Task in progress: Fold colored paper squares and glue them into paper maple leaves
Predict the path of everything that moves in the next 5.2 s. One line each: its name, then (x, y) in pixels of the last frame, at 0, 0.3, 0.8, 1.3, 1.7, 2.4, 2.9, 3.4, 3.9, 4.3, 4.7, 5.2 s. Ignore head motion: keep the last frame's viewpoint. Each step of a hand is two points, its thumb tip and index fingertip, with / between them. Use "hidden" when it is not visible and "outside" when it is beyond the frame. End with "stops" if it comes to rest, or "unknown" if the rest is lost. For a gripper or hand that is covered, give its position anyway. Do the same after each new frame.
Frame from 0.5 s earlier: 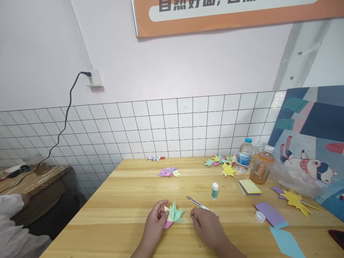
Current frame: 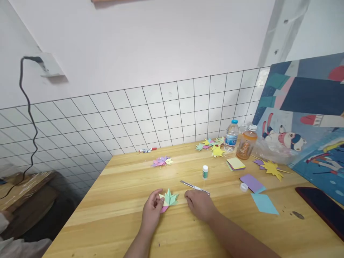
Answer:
pale yellow paper square: (235, 163) (235, 163) (235, 163) (235, 163) (236, 162) (235, 163) (202, 193) (178, 211) (179, 211) (181, 213) stops
left hand: (164, 196)/(163, 190) (165, 197)/(164, 194) (164, 196)/(164, 193) (147, 194)/(144, 188) (151, 193)/(151, 190) (153, 192)/(153, 189) (173, 200)/(189, 216) (177, 206)/(179, 209) (182, 214)/(185, 215) (183, 216)/(185, 220) (183, 215)/(185, 219) (182, 216)/(185, 222)
right hand: (189, 197)/(187, 199) (195, 212)/(189, 210) (248, 203)/(246, 197) (233, 173)/(230, 163) (229, 172)/(226, 164) (236, 170)/(236, 172) (215, 196)/(208, 192) (188, 216)/(182, 218) (188, 212)/(186, 215) (188, 210)/(187, 213) (187, 210)/(183, 205) (186, 209)/(188, 214)

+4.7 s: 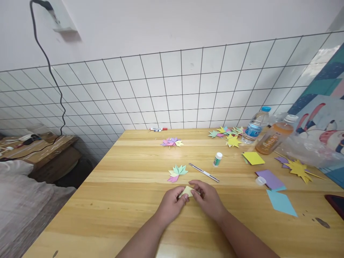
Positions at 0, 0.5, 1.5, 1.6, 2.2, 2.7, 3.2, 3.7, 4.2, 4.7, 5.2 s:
pale yellow paper square: (187, 191) (188, 191) (189, 189) (190, 187) (190, 188) (193, 187) (201, 184) (191, 175) (191, 175) (190, 181) (190, 178)
left hand: (188, 194)/(190, 198) (188, 194)/(189, 200) (187, 192)/(186, 202) (187, 191)/(186, 199) (187, 191)/(186, 200) (188, 192)/(187, 199) (181, 186)/(181, 194) (187, 176)/(191, 180) (186, 176)/(190, 181) (188, 179)/(188, 179) (190, 180)/(190, 181)
right hand: (193, 190)/(189, 185) (192, 189)/(193, 194) (194, 189)/(193, 186) (191, 193)/(190, 186) (197, 185)/(202, 191) (195, 186)/(196, 192) (204, 182)/(204, 187) (194, 174)/(191, 167) (198, 177)/(195, 176) (197, 181)/(191, 179) (191, 181)/(191, 181)

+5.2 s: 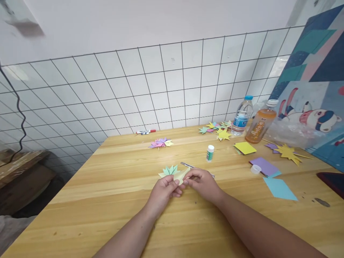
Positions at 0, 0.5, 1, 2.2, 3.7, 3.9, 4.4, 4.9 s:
pale yellow paper square: (181, 176) (183, 172) (183, 173) (181, 177) (185, 179) (187, 181) (186, 183) (186, 184)
left hand: (182, 180)/(183, 181) (184, 184)/(184, 185) (185, 183)/(184, 186) (186, 182)/(184, 185) (180, 181)/(178, 185) stops
right hand: (184, 181)/(184, 181) (187, 175)/(188, 176) (188, 176)/(188, 177) (181, 182)/(183, 183) (185, 179)/(186, 177) (185, 181)/(185, 179) (186, 182)/(180, 177) (188, 180)/(184, 180)

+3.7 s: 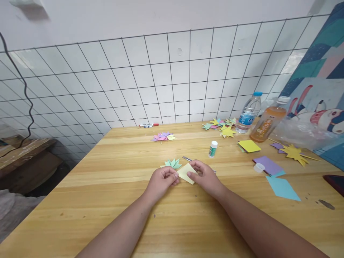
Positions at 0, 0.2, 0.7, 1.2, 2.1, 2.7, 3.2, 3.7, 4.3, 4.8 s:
pale yellow paper square: (187, 173) (188, 174) (187, 176) (187, 177) (187, 180) (188, 182) (187, 182) (188, 178) (188, 179) (186, 167)
right hand: (187, 173)/(188, 170) (186, 174)/(186, 173) (187, 176)/(182, 170) (189, 174)/(185, 173) (191, 178)/(184, 178) (184, 175)/(185, 179) (184, 174)/(187, 178) (187, 169)/(189, 177) (187, 170)/(187, 176) (185, 172)/(184, 168)

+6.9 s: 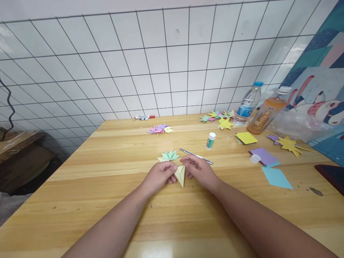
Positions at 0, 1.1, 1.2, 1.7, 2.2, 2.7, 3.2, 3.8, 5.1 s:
pale yellow paper square: (181, 174) (181, 175) (182, 177) (180, 168) (177, 163) (177, 161) (180, 161) (177, 162) (180, 170)
left hand: (180, 166)/(178, 174) (181, 169)/(180, 173) (181, 170)/(181, 173) (179, 165)/(177, 167) (173, 160)/(173, 163) (176, 162)/(175, 161) (180, 167)/(177, 159) (176, 162)/(178, 163) (177, 167)/(172, 162)
right hand: (185, 165)/(182, 165) (183, 167)/(184, 171) (183, 168)/(184, 172) (181, 170)/(184, 173) (182, 168)/(183, 172) (183, 167)/(187, 174) (186, 160)/(184, 164) (185, 164)/(180, 154) (185, 160)/(178, 162)

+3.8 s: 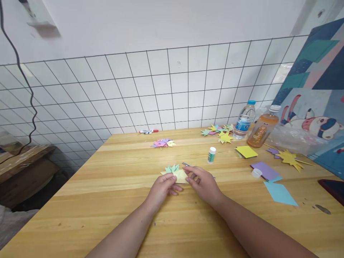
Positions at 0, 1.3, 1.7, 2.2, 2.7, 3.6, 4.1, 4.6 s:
pale yellow paper square: (181, 176) (183, 185) (182, 188) (181, 184) (184, 180) (185, 187) stops
left hand: (179, 176)/(181, 177) (180, 181)/(176, 176) (181, 178)/(181, 178) (181, 178)/(180, 182) (183, 180)/(183, 184) (185, 184)/(184, 189) stops
right hand: (188, 179)/(183, 168) (188, 174)/(181, 176) (183, 183)/(186, 188) (187, 181)/(184, 181) (185, 182)/(183, 172) (186, 183)/(184, 183) (186, 185)/(183, 185) (186, 183)/(183, 181)

